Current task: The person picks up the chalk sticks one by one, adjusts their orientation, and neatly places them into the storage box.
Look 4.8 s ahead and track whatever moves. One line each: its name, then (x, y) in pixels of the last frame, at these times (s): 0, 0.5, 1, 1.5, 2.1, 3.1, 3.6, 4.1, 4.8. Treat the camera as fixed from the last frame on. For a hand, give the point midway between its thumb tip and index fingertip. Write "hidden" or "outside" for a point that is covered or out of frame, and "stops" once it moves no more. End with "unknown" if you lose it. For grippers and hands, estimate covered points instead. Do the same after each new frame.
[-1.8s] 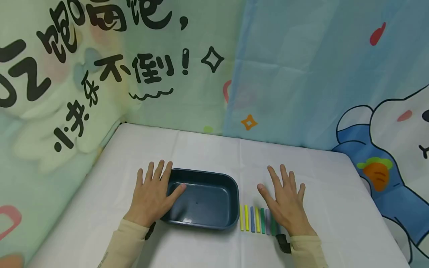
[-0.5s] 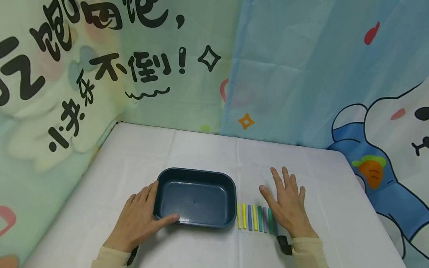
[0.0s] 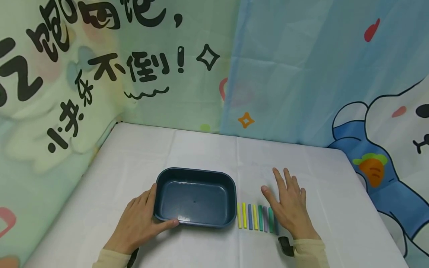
blue chalk stick: (276, 222) (276, 222) (276, 222) (276, 222) (275, 223) (271, 205) (258, 199) (239, 193) (212, 187)
right hand: (279, 175) (287, 177) (289, 195) (288, 207) (286, 209) (282, 192) (270, 185) (252, 180) (228, 176)

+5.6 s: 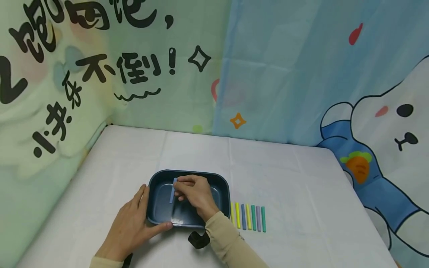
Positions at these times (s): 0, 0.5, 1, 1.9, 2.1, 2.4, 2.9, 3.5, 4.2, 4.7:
blue chalk stick: (173, 191) (168, 195) (167, 199) stops
right hand: (192, 178) (187, 183) (186, 188) (189, 191) (191, 191) (194, 190) (205, 183) (223, 181) (248, 186) (259, 189)

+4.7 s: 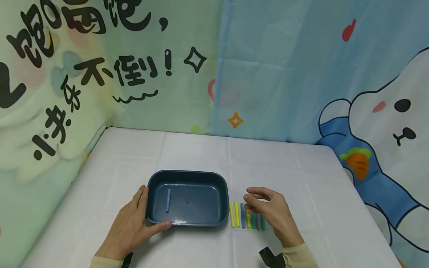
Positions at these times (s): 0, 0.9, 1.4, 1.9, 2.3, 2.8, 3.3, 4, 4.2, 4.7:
green chalk stick: (263, 217) (263, 217) (263, 217) (263, 217) (261, 218) (262, 217) (259, 208) (248, 200) (244, 198) (231, 191)
right hand: (257, 188) (273, 197) (276, 201) (274, 204) (273, 205) (274, 204) (270, 195) (260, 187) (257, 185) (245, 179)

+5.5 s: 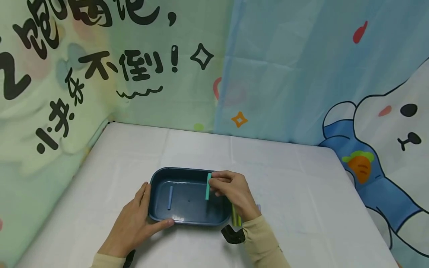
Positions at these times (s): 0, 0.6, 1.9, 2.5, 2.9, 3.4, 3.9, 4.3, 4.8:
green chalk stick: (208, 187) (197, 187) (180, 190) (177, 194) stops
right hand: (224, 175) (214, 176) (199, 180) (196, 185) (195, 187) (195, 188) (194, 187) (194, 185) (198, 183)

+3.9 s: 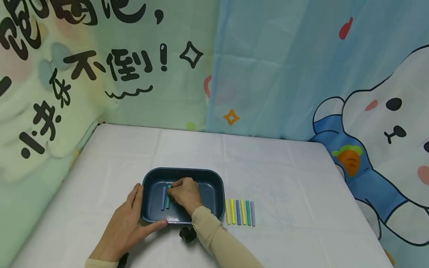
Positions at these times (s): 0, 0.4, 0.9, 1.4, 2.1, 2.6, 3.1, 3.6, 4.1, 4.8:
right hand: (187, 186) (187, 185) (191, 182) (198, 181) (216, 177) (231, 175) (247, 178) (260, 189) (266, 196) (265, 200)

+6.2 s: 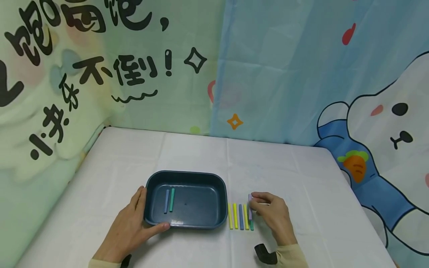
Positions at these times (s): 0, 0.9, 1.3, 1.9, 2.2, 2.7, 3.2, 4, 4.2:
light purple chalk stick: (250, 207) (215, 193) (204, 189) (192, 191) (186, 193) (178, 193) (176, 197) stops
right hand: (262, 194) (230, 180) (220, 177) (209, 180) (203, 182) (196, 182) (194, 186) (194, 189) (194, 189)

